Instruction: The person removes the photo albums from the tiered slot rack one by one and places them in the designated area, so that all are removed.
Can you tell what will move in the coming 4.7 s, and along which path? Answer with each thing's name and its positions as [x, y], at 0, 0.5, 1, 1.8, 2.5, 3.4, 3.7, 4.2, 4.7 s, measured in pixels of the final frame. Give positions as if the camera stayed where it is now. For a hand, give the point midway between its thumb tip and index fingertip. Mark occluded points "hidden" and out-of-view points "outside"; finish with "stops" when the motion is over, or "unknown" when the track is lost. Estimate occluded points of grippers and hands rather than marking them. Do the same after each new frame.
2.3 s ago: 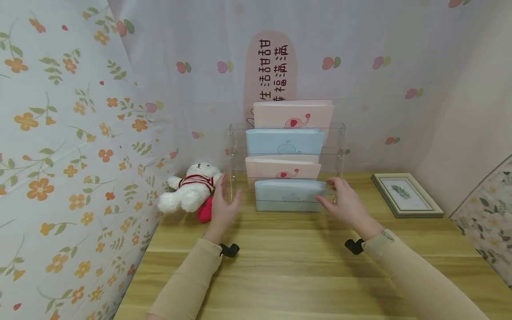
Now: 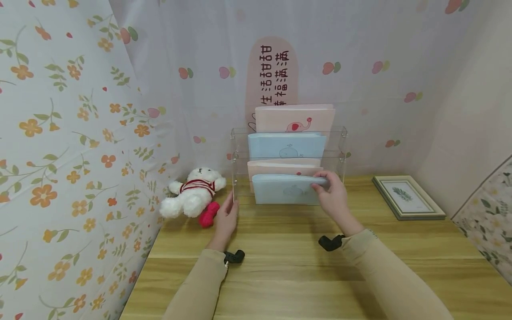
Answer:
blue whale photo album: [290, 190] [285, 213] [287, 229] [287, 232] [283, 236] stops
right hand: [317, 182] [313, 197] [311, 211] [308, 217] [302, 228] [301, 232] [302, 225] [321, 185] [315, 166]

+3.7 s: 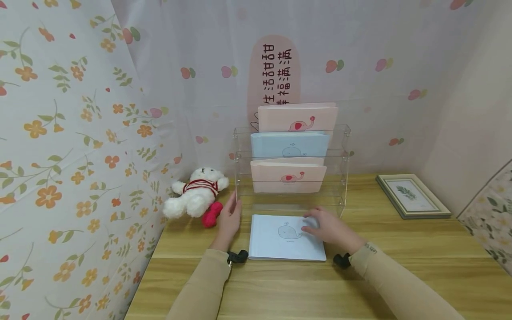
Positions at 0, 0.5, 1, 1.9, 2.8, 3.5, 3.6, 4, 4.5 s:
pink elephant photo album: [289, 177] [289, 177] [289, 177] [286, 177] [288, 173] [337, 150] [345, 149] [386, 159] [398, 172]
right hand: [306, 224] [325, 184] [318, 165] [303, 169] [307, 165] [370, 149] [384, 152] [422, 166] [428, 181]

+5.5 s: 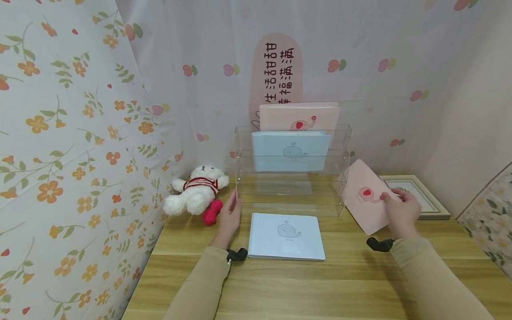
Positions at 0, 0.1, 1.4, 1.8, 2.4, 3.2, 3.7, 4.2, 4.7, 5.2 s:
pink elephant photo album: [368, 196] [368, 196] [362, 201] [360, 202] [360, 203] [344, 211] stops
right hand: [391, 191] [390, 191] [379, 207] [376, 213] [375, 215] [374, 204] [346, 158] [327, 139] [319, 136] [311, 138]

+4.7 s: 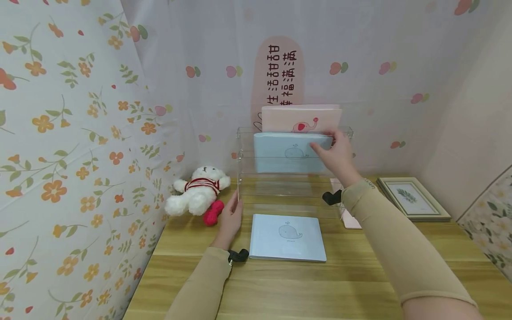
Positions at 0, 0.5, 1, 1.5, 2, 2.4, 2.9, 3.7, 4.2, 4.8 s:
blue whale photo album: [292, 153] [292, 152] [290, 153] [290, 153] [289, 148] [296, 135] [293, 178] [286, 245] [288, 263] [290, 265]
right hand: [321, 138] [313, 140] [312, 141] [313, 142] [315, 135] [326, 129] [324, 167] [313, 229] [312, 243] [315, 249]

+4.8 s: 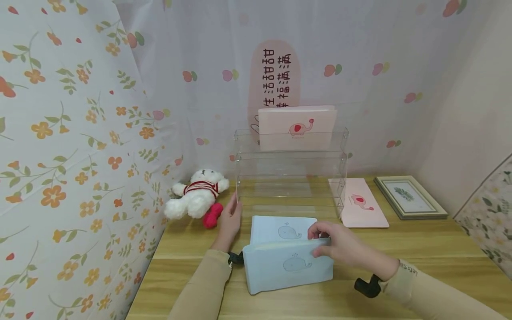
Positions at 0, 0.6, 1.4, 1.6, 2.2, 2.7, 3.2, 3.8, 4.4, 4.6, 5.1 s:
blue whale photo album: [289, 265] [291, 273] [295, 288] stops
right hand: [314, 249] [312, 252] [312, 267] [312, 270] [315, 273] [314, 273] [311, 256] [324, 164] [329, 117] [324, 115] [319, 110]

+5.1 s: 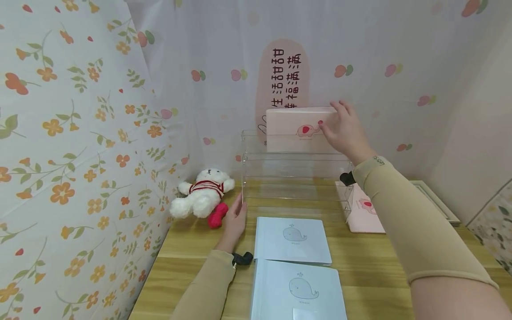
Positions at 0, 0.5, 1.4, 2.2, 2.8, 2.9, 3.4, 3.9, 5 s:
pink elephant photo album: [304, 130] [304, 130] [304, 131] [314, 115] [322, 138] [322, 143] [330, 177] [352, 214] [396, 262]
right hand: [329, 111] [331, 113] [332, 115] [349, 103] [363, 121] [362, 126] [367, 159] [387, 198] [425, 238]

